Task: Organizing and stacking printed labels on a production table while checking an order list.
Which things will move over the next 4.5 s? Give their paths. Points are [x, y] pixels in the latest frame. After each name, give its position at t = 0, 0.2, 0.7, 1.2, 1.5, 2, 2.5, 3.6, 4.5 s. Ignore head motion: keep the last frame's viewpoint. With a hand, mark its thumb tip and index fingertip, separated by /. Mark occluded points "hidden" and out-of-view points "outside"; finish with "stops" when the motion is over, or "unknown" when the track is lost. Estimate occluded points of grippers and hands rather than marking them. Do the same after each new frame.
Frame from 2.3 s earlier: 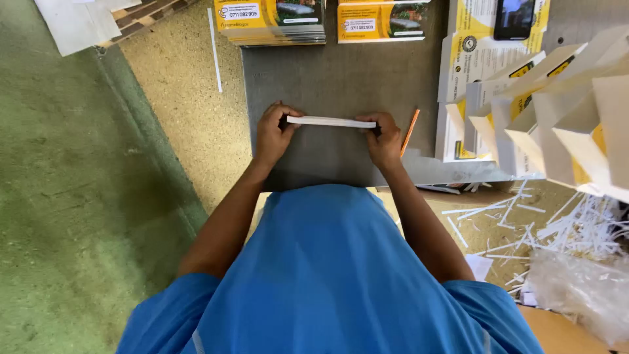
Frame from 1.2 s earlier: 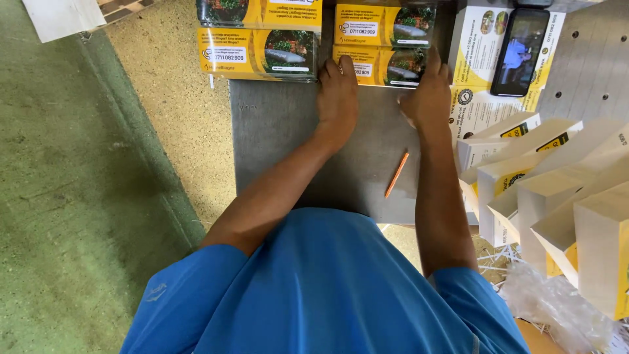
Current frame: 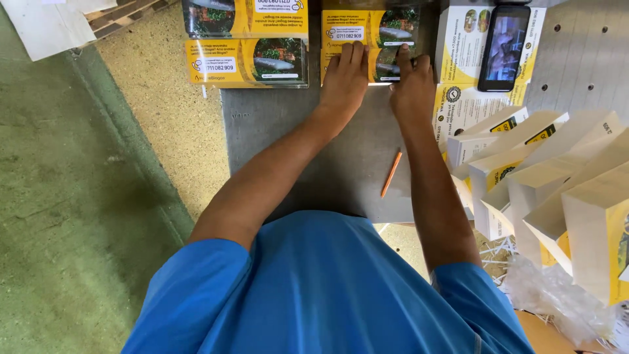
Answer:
stack of yellow printed labels: [374, 64] [371, 64] [377, 67] [372, 70] [336, 124] [255, 180] [260, 184] [279, 170] [257, 135]
left hand: [358, 72]/[366, 44] [363, 76]/[367, 46] [363, 70]/[367, 48] [367, 100]/[337, 78] [323, 163]/[306, 149] [234, 194]/[227, 185] [248, 191]/[241, 178] [259, 175]/[243, 154] [227, 134]/[215, 126]
right hand: [399, 81]/[407, 41] [390, 79]/[410, 43] [403, 64]/[430, 67] [407, 67]/[411, 76] [367, 105]/[377, 99] [282, 180]/[294, 159] [290, 192]/[297, 179] [321, 184]/[338, 168] [286, 138]/[310, 125]

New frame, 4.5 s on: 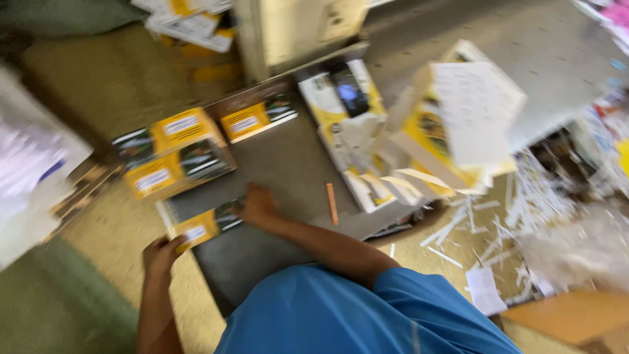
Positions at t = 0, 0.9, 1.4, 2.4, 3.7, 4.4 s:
stack of yellow printed labels: hidden [176, 170] [171, 167] [235, 216] [273, 235] [279, 150]
left hand: [186, 237]/[174, 237] [173, 185]/[171, 177] [160, 182]/[162, 180] [189, 229]/[188, 225] [252, 251]/[238, 244] [267, 170]/[249, 159]
right hand: [229, 212]/[245, 194] [210, 167]/[222, 159] [211, 166]/[218, 155] [250, 206]/[259, 196] [297, 229]/[300, 212] [304, 138]/[310, 130]

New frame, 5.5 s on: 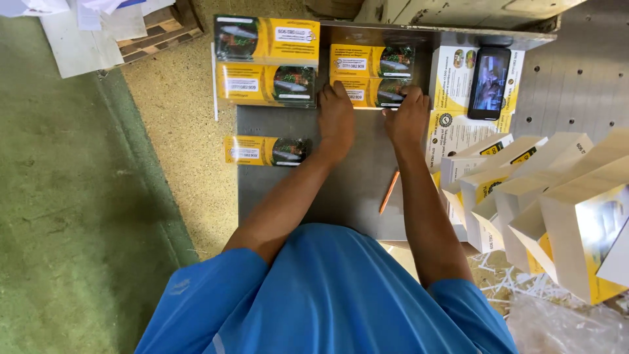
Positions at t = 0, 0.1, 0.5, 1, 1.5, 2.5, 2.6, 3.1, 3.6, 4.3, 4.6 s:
thin bunch of yellow printed labels: hidden hidden hidden [263, 77] [262, 77] [379, 120] [379, 112] hidden hidden hidden hidden
left hand: [341, 103]/[337, 83] [342, 99]/[336, 87] [343, 173]/[346, 160] [280, 143]/[283, 132] [258, 79]/[265, 87] [340, 130]/[342, 123] [344, 123]/[347, 115] [338, 92]/[335, 89] [352, 89]/[356, 77] [357, 95]/[360, 81] [357, 93]/[360, 78]
right hand: [383, 113]/[405, 95] [383, 110]/[404, 95] [306, 96]/[302, 95] [274, 93]/[276, 94] [279, 89]/[278, 87] [406, 128]/[422, 123] [405, 119]/[420, 112] [391, 110]/[414, 75] [390, 109]/[401, 76] stops

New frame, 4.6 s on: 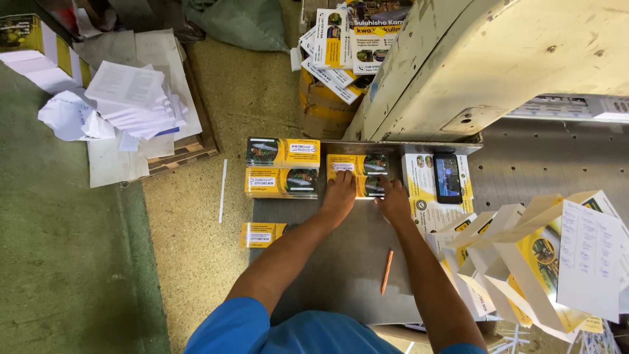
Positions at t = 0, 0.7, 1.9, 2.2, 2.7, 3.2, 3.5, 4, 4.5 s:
stack of yellow printed labels: [360, 187] [361, 187] [366, 215] [357, 235] [295, 280] [259, 293] [265, 281] [273, 272] [274, 271]
left hand: [351, 188]/[351, 176] [350, 192]/[352, 182] [354, 231]/[350, 220] [343, 256]/[339, 247] [272, 287]/[244, 278] [242, 297]/[235, 289] [242, 293]/[236, 274] [242, 278]/[240, 251] [245, 271]/[247, 258]
right hand: [374, 201]/[382, 176] [379, 187]/[389, 192] [382, 204]/[389, 201] [369, 220]/[373, 213] [323, 267]/[329, 256] [284, 291]/[287, 266] [293, 294]/[292, 276] [299, 287]/[311, 260] [299, 279]/[301, 268]

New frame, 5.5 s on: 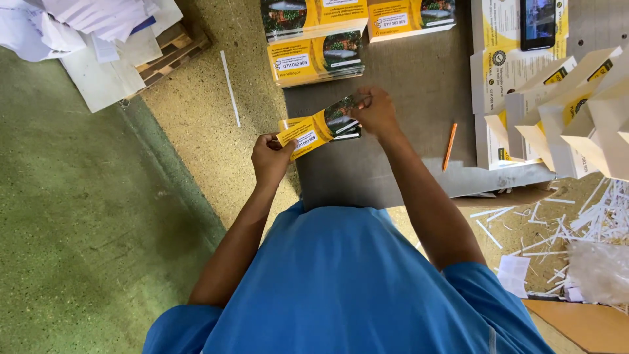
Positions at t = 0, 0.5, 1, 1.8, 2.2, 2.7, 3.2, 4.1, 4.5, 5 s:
stack of yellow printed labels: [319, 127] [324, 122] [318, 120] [322, 119] [320, 120] [321, 123] [333, 132] [338, 135] stops
left hand: [301, 143]/[282, 138] [320, 152]/[321, 140] [326, 142]/[321, 134] [330, 150]/[324, 137] [332, 149]/[325, 137] [321, 153]/[323, 134] [333, 159]/[338, 144] [365, 151]/[362, 151] stops
right hand: [349, 113]/[359, 94] [350, 108]/[355, 97] [348, 117]/[356, 102] [344, 143]/[342, 129] [358, 151]/[360, 139] [359, 148]/[372, 91] [372, 153]/[385, 98] [381, 153]/[391, 109] stops

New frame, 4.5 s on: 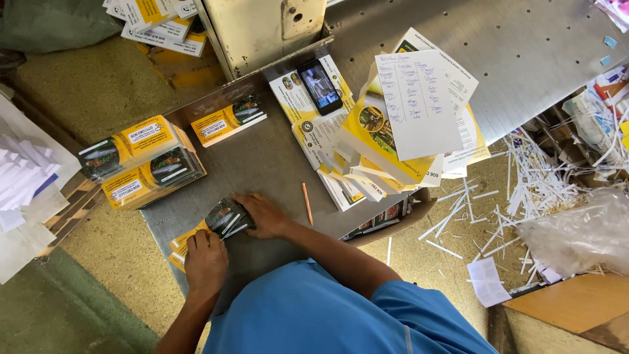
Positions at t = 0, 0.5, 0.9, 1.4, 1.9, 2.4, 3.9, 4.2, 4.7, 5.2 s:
stack of yellow printed labels: [206, 236] [206, 236] [206, 236] [229, 230] [221, 229] stops
left hand: [220, 241]/[213, 239] [221, 240]/[214, 239] [228, 242]/[214, 235] [198, 218]/[197, 228] [125, 196]/[119, 192] [161, 170]/[157, 170] [161, 172]/[151, 169] [160, 170]/[150, 167] [144, 170]/[146, 175] [157, 171]/[150, 174]
right hand: [245, 232]/[233, 195] [246, 232]/[233, 195] [236, 224]/[215, 208] [215, 183]/[219, 183] [192, 168]/[200, 165] [188, 170]/[197, 171] [182, 183]/[178, 177] [184, 180]/[178, 174] [175, 180]/[175, 176] [174, 181]/[176, 178]

